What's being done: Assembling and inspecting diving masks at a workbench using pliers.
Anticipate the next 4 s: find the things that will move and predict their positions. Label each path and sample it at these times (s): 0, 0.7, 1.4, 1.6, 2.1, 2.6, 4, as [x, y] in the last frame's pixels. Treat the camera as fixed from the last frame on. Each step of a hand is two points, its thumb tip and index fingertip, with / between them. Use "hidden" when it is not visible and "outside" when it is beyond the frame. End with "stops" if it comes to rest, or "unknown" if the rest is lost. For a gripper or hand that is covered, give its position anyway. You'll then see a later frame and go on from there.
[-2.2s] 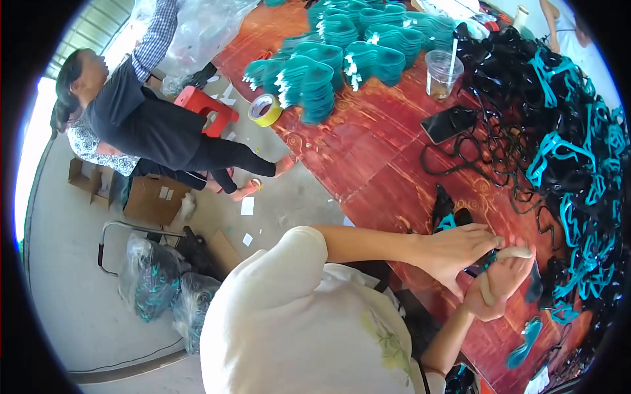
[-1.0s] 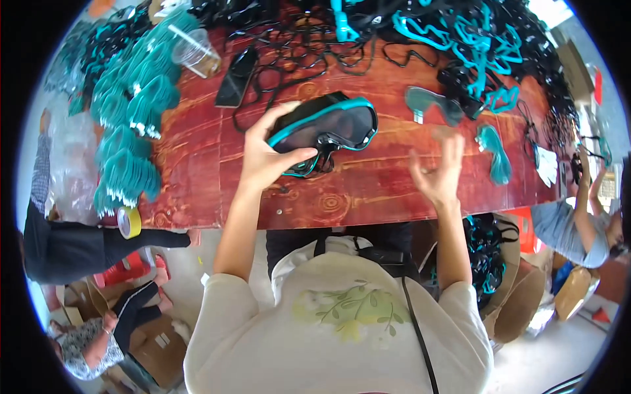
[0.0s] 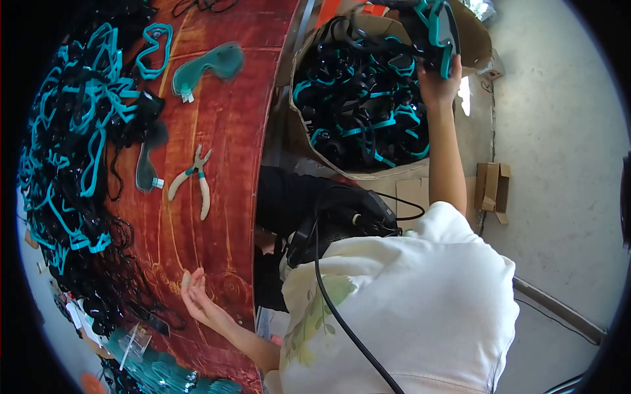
assembled teal and black diving mask: [436, 34] [431, 101] hidden hidden hidden hidden hidden
teal mask frame: hidden hidden [81, 187] [89, 170] [54, 164] [46, 192] [175, 268]
left hand: [189, 288]/[184, 272] [202, 258]/[198, 255] [156, 263]/[153, 268] [158, 256]/[157, 261] [160, 254]/[158, 259] [150, 260]/[154, 259] [104, 283]/[103, 281]
right hand: [457, 60]/[441, 46] [443, 108]/[433, 108] [85, 174]/[74, 179] [91, 176]/[73, 182] [43, 168]/[46, 154] [44, 160]/[42, 172] [181, 250]/[194, 256]

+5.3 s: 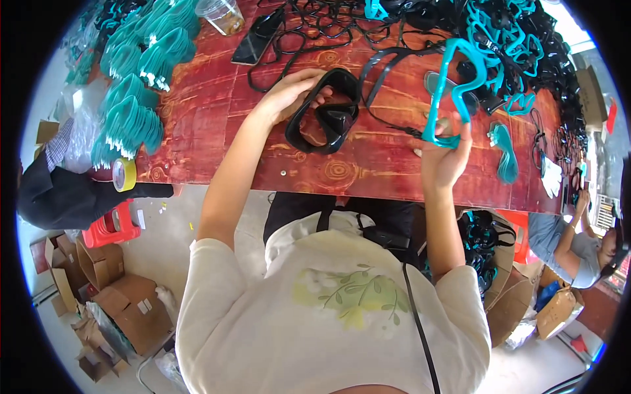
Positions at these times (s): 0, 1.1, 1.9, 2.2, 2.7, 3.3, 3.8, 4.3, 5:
teal mask frame: [454, 91] [349, 204] [352, 126] [357, 127] [359, 132] [366, 133] [371, 129] [374, 128] [384, 135]
black mask skirt with strap: [325, 110] [357, 130] [349, 115] [359, 115] [359, 124] [364, 143] [368, 143] [371, 143] [380, 146]
left hand: [316, 75]/[329, 77] [277, 229]/[329, 208] [314, 152]/[302, 134] [330, 125]/[316, 111] [329, 123]/[322, 106] [343, 121]/[342, 108] [351, 119]/[358, 103] [348, 119]/[361, 104] [353, 111]/[357, 97]
right hand: [470, 129]/[453, 114] [406, 177]/[391, 180] [384, 107]/[377, 89] [391, 111]/[395, 93] [397, 131]/[395, 115] [399, 140]/[397, 126] [408, 140]/[397, 117] [412, 139]/[404, 115] [416, 138]/[416, 118]

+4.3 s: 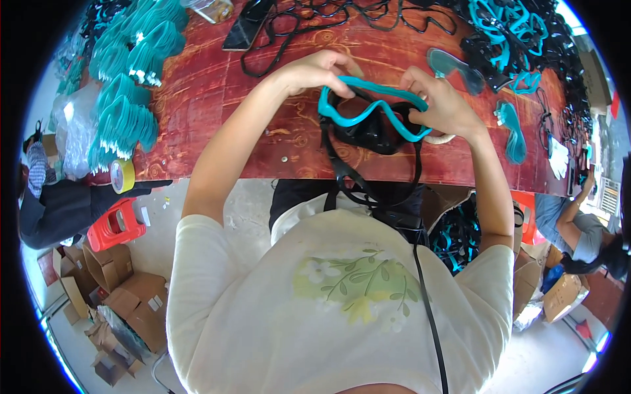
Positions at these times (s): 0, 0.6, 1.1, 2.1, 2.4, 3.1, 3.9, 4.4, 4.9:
teal mask frame: [375, 105] [386, 112] [368, 102] [358, 95] [357, 98] [350, 98] [356, 103] [360, 106] [365, 129]
black mask skirt with strap: [373, 121] [383, 123] [369, 115] [361, 105] [360, 108] [351, 107] [358, 117] [359, 118] [368, 135]
left hand: [347, 97]/[360, 81] [352, 89]/[355, 74] [344, 89]/[338, 80] [343, 72]/[339, 64] [351, 81]/[342, 75] [312, 87]/[307, 74] [312, 94]/[321, 94] [321, 112]/[327, 110] [320, 145]/[319, 147]
right hand: [415, 115]/[406, 90] [420, 113]/[419, 93] [391, 105]/[394, 98] [391, 86]/[386, 70] [371, 89]/[378, 80] [378, 107]/[380, 87] [378, 130]/[372, 125] [387, 130]/[385, 125] [391, 167]/[386, 149]

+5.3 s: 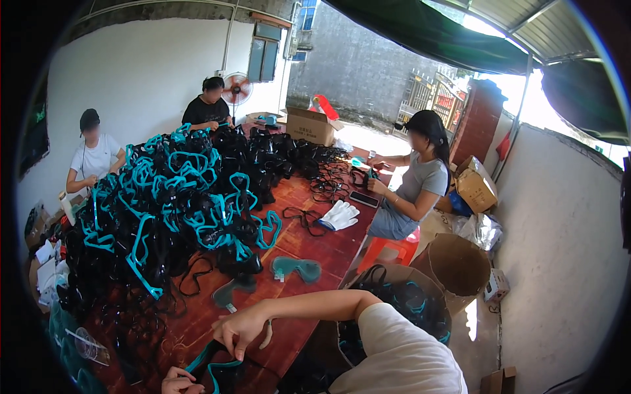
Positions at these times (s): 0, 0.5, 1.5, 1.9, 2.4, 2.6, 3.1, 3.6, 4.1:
teal mask frame: [212, 366] [217, 366] [206, 358] [215, 367] [221, 364] [222, 364] [231, 365] [230, 363] [222, 358]
black mask skirt with strap: [219, 368] [225, 370] [214, 363] [223, 372] [227, 369] [228, 371] [237, 371] [233, 368] [226, 364]
left hand: [200, 386]/[197, 388] [207, 385]/[207, 385] [220, 383]/[215, 384] [222, 392]/[216, 378] [219, 391]/[216, 375] outside [221, 390]/[223, 390] [226, 382]/[223, 368] [220, 381]/[219, 384]
right hand: [245, 362]/[240, 357] [243, 359]/[239, 354] [239, 352]/[231, 349] [239, 373]/[231, 360] [239, 368]/[225, 357] [244, 371]/[227, 360] [253, 372]/[235, 362] [240, 372]/[229, 364] [232, 368]/[222, 358]

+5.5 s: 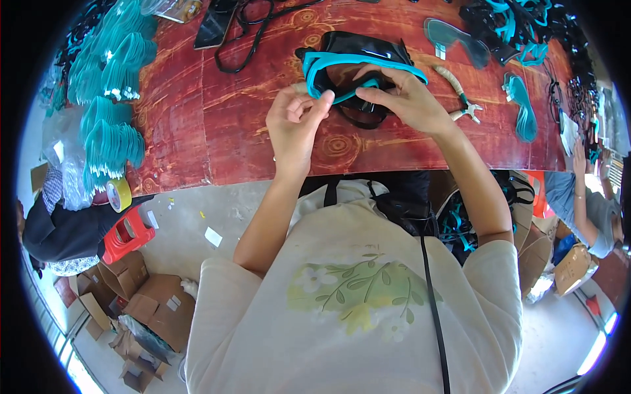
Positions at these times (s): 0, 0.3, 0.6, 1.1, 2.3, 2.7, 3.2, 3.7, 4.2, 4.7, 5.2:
teal mask frame: [362, 77] [361, 73] [363, 74] [361, 80] [348, 71] [360, 68] [364, 66] [363, 76] [363, 65] stops
left hand: [326, 97]/[314, 89] [322, 90]/[316, 77] [323, 90]/[313, 77] [320, 81]/[306, 74] [317, 78]/[305, 66] [318, 75]/[306, 60] [328, 76]/[316, 70] [329, 75]/[319, 68] [333, 62]/[311, 53] [324, 51]/[324, 34] [357, 54]/[348, 35]
right hand: [359, 94]/[356, 84] [361, 89]/[359, 82] [365, 91]/[362, 84] [360, 96]/[358, 82] [347, 96]/[345, 83] [359, 90]/[354, 77] [384, 78]/[368, 57] [340, 59]/[337, 31] [349, 55]/[347, 30] [403, 71]/[394, 28] [387, 54]/[392, 44]

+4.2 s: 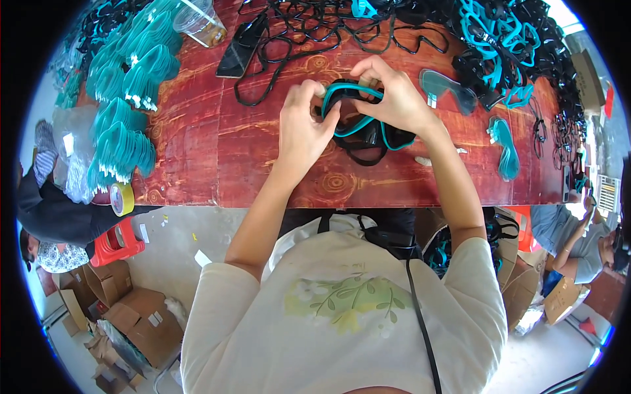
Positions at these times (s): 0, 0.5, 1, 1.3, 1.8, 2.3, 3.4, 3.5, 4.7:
teal mask frame: [365, 113] [365, 113] [367, 114] [369, 110] [371, 108] [371, 108] [350, 127] [346, 134] [347, 135]
black mask skirt with strap: [366, 124] [365, 121] [367, 121] [367, 119] [369, 118] [368, 119] [348, 124] [345, 132] [345, 133]
left hand: [340, 109]/[323, 99] [333, 98]/[335, 82] [361, 103]/[355, 86] [357, 100]/[351, 76] [358, 126]/[361, 107] [357, 126]/[362, 113] [309, 121]/[295, 84] [311, 134]/[297, 99] [265, 134]/[268, 121]
right hand: [354, 104]/[355, 81] [399, 120]/[394, 83] [386, 105]/[391, 97] [385, 101]/[391, 93] [382, 126]/[385, 111] [377, 130]/[381, 114] [390, 127]/[405, 95] [385, 136]/[399, 104] [458, 94]/[452, 66]

